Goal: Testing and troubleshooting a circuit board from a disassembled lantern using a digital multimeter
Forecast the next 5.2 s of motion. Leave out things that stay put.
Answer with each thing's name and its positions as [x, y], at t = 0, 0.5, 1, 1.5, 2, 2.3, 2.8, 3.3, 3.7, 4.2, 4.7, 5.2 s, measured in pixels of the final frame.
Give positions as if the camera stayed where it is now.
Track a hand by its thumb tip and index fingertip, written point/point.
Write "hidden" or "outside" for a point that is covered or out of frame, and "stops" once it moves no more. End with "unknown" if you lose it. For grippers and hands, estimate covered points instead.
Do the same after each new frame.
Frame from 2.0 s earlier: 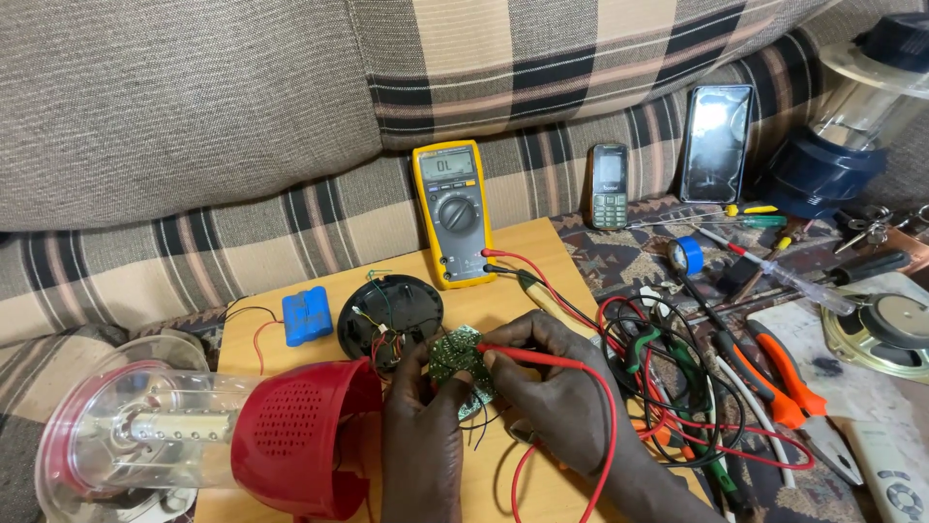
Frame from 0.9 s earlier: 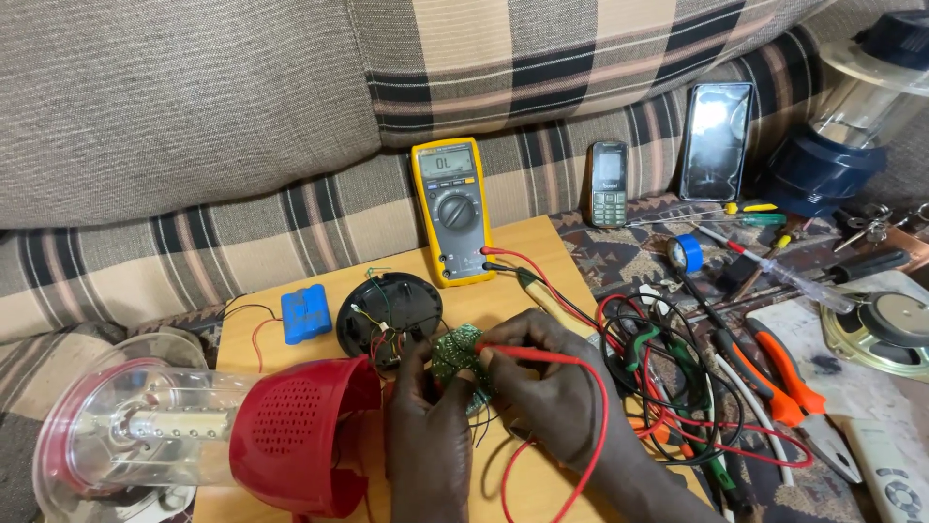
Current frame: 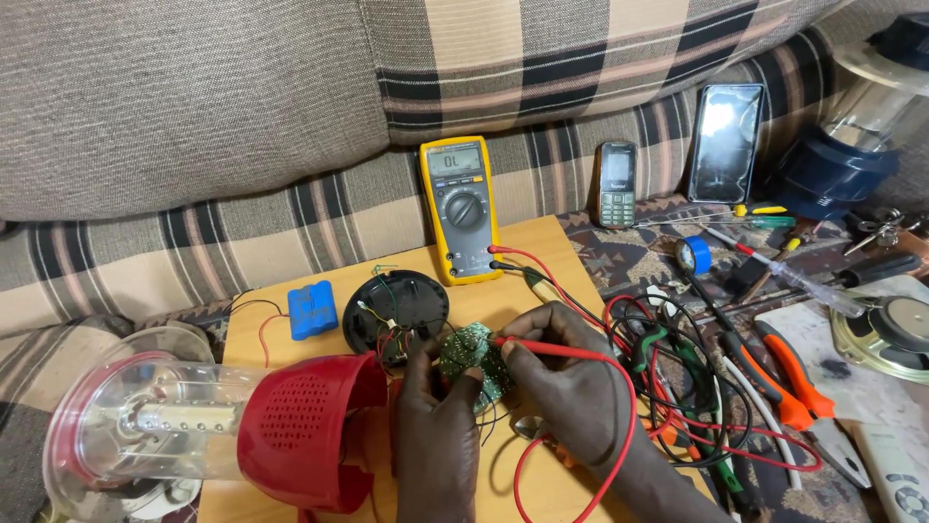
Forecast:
right hand: [508, 345]/[508, 345] [501, 344]/[505, 342] [502, 345]/[506, 342] [505, 343]/[508, 339] [505, 342]/[507, 342] [503, 344]/[507, 344] [509, 342]/[511, 340] [510, 335]/[512, 335] [508, 337]/[511, 333] [514, 328]/[517, 328] [507, 331]/[509, 325] [504, 335]/[506, 330]

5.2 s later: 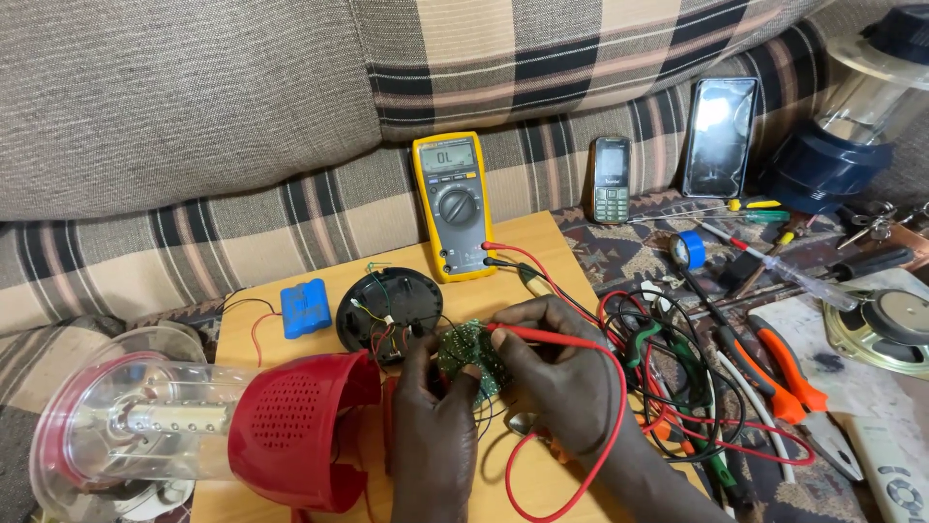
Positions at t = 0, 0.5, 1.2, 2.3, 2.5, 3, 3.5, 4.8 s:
red multimeter probe: [534, 334] [530, 342] [529, 341] [532, 348] [530, 353] [531, 348] stops
right hand: [497, 332]/[499, 327] [491, 343]/[493, 340] [489, 342]/[495, 340] [493, 350]/[491, 348] [491, 351]/[490, 350] [492, 346]/[493, 347] [486, 350]/[486, 348] [489, 346]/[494, 343]

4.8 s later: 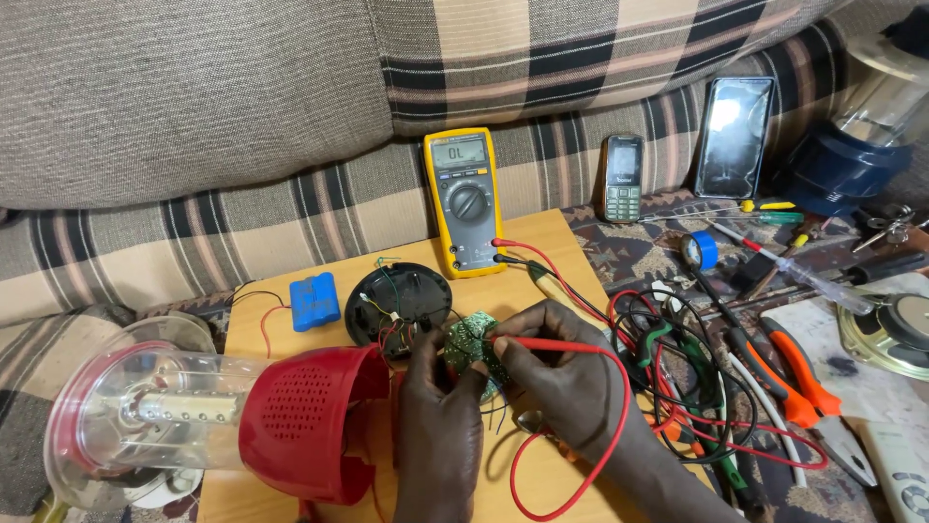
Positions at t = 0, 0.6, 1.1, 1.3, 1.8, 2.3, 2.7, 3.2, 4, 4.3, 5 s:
right hand: [499, 342]/[503, 340] [492, 347]/[489, 344] [493, 348]/[494, 346] [491, 348]/[493, 349] [494, 350]/[493, 349] [492, 355]/[491, 354] [496, 350]/[498, 348] [494, 351]/[491, 351] [498, 345]/[499, 343] [491, 352]/[491, 350] [505, 343]/[507, 344]

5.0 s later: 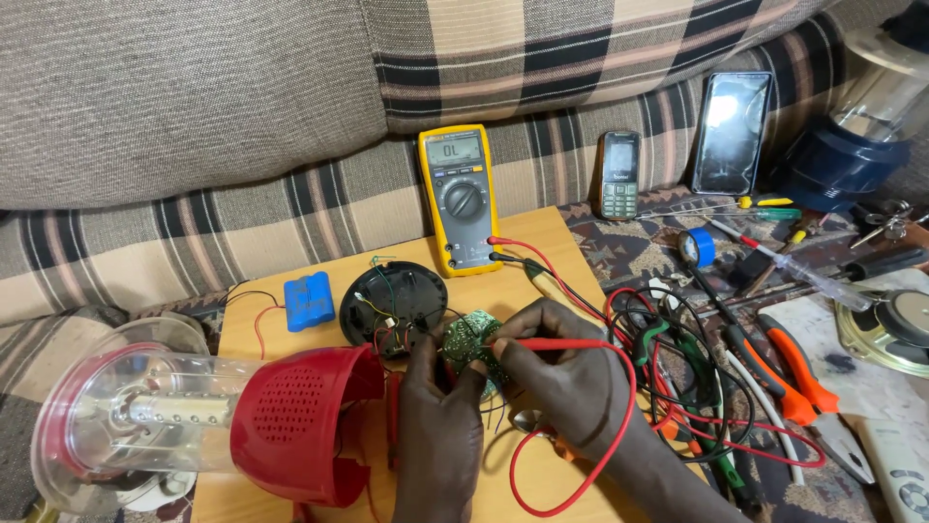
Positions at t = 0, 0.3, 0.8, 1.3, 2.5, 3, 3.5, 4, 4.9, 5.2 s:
red multimeter probe: [539, 343] [530, 348] [537, 346] [526, 354] [527, 349] [548, 337] [545, 337] [545, 342] [557, 332] [548, 335]
right hand: [501, 342]/[503, 343] [490, 347]/[492, 348] [497, 345]/[500, 344] [489, 356]/[486, 349] [493, 350]/[487, 345] [502, 330]/[510, 339] [500, 336]/[508, 339] [502, 341]/[502, 343] [507, 323]/[513, 334] [499, 330]/[508, 339]

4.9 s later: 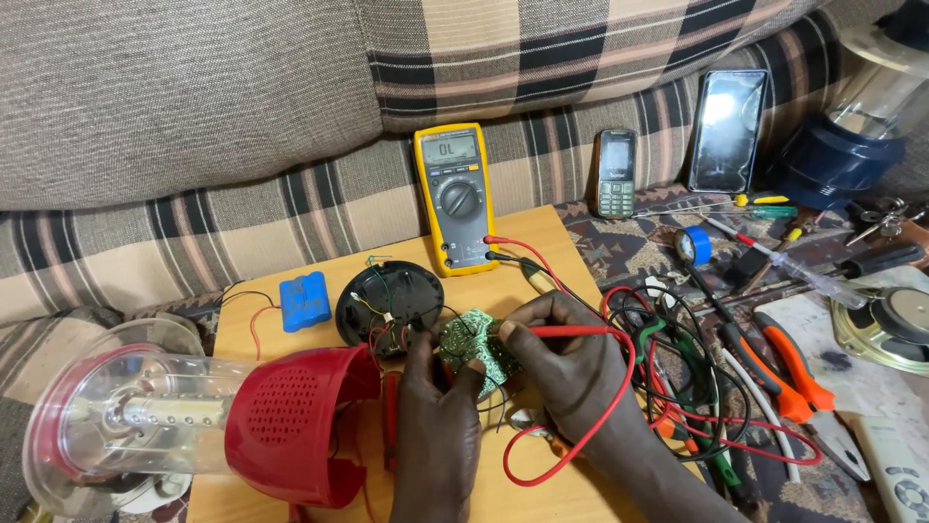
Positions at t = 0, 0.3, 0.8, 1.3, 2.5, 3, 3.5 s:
left hand: [483, 355]/[457, 309] [483, 355]/[459, 308] [477, 355]/[453, 307] [481, 357]/[447, 306] [483, 365]/[458, 310] [487, 379]/[465, 313] [482, 376]/[457, 310]
right hand: [503, 322]/[509, 334] [494, 330]/[504, 338] [498, 333]/[507, 337] [504, 329]/[512, 337] [502, 338]/[507, 341] stops

